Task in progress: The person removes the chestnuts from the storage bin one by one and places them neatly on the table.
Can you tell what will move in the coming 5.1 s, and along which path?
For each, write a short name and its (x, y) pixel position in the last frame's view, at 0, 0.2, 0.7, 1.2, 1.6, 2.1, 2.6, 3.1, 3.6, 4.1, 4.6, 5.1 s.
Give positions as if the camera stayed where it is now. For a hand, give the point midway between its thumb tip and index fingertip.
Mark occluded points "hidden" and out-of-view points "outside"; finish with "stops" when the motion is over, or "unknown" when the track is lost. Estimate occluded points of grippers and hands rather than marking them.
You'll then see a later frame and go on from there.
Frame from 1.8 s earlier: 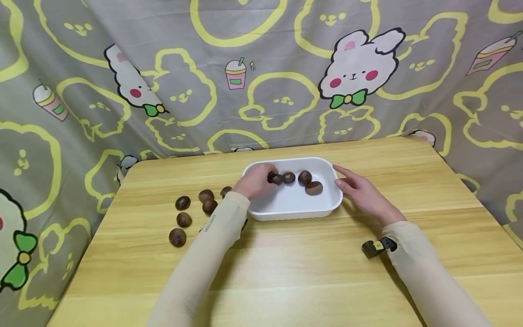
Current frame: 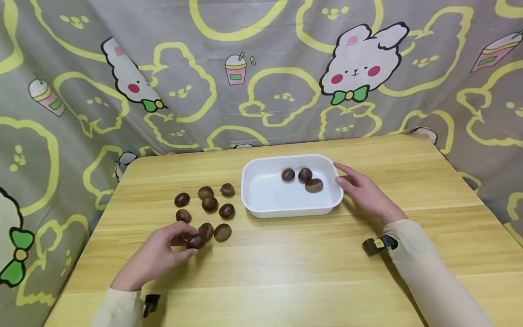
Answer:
dark brown chestnut: (197, 241) (187, 244) (159, 240) (144, 233) (151, 231) stops
left hand: (197, 245) (187, 248) (159, 244) (141, 237) (148, 235) (153, 233) (152, 234) (154, 210) (204, 184) (267, 168) (286, 171) (289, 175)

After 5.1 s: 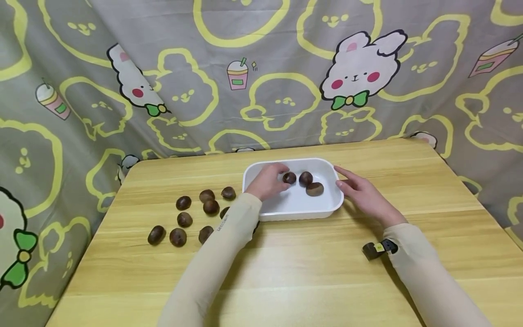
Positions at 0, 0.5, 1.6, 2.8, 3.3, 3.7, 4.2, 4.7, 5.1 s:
dark brown chestnut: (289, 178) (291, 180) (290, 182) (249, 207) (222, 238) (212, 250) (215, 256) (215, 255) (219, 258)
left hand: (290, 178) (292, 182) (293, 184) (250, 211) (222, 242) (212, 256) (214, 262) (216, 260) (212, 249)

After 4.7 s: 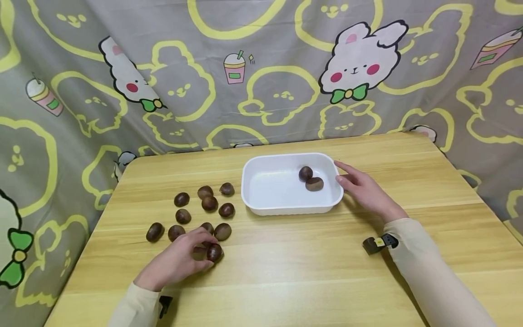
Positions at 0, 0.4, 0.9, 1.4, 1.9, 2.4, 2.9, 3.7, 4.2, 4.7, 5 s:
dark brown chestnut: (306, 174) (306, 174) (306, 174) (306, 174) (306, 174) (306, 174) (307, 174) (306, 175) (301, 173) (289, 166) (271, 172)
left hand: (215, 257) (211, 246) (228, 208) (277, 172) (300, 163) (309, 167) (309, 171) (306, 177) (302, 176) (292, 169) (275, 174)

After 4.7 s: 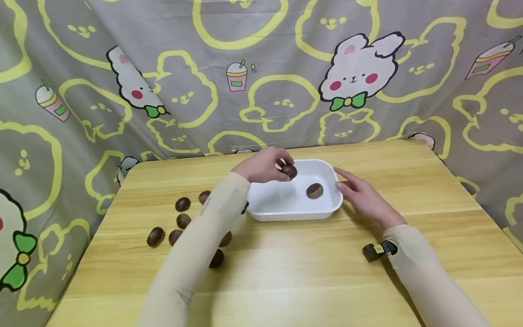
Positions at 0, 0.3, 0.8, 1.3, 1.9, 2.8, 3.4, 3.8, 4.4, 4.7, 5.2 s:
dark brown chestnut: (289, 171) (272, 177) (239, 200) (194, 238) (188, 259) (195, 259) stops
left hand: (292, 174) (275, 179) (241, 203) (196, 244) (188, 267) (195, 266) (194, 264) (194, 238) (241, 190) (272, 179) (304, 169)

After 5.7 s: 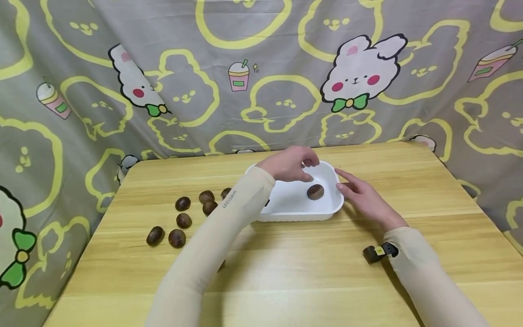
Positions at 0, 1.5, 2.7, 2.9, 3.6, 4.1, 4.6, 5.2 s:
light brown chestnut: (315, 192) (319, 191) (301, 172) (291, 178) (259, 197) (220, 212) (179, 242) (178, 260)
left hand: (316, 173) (318, 193) (302, 175) (293, 181) (260, 198) (219, 215) (179, 246) (177, 263)

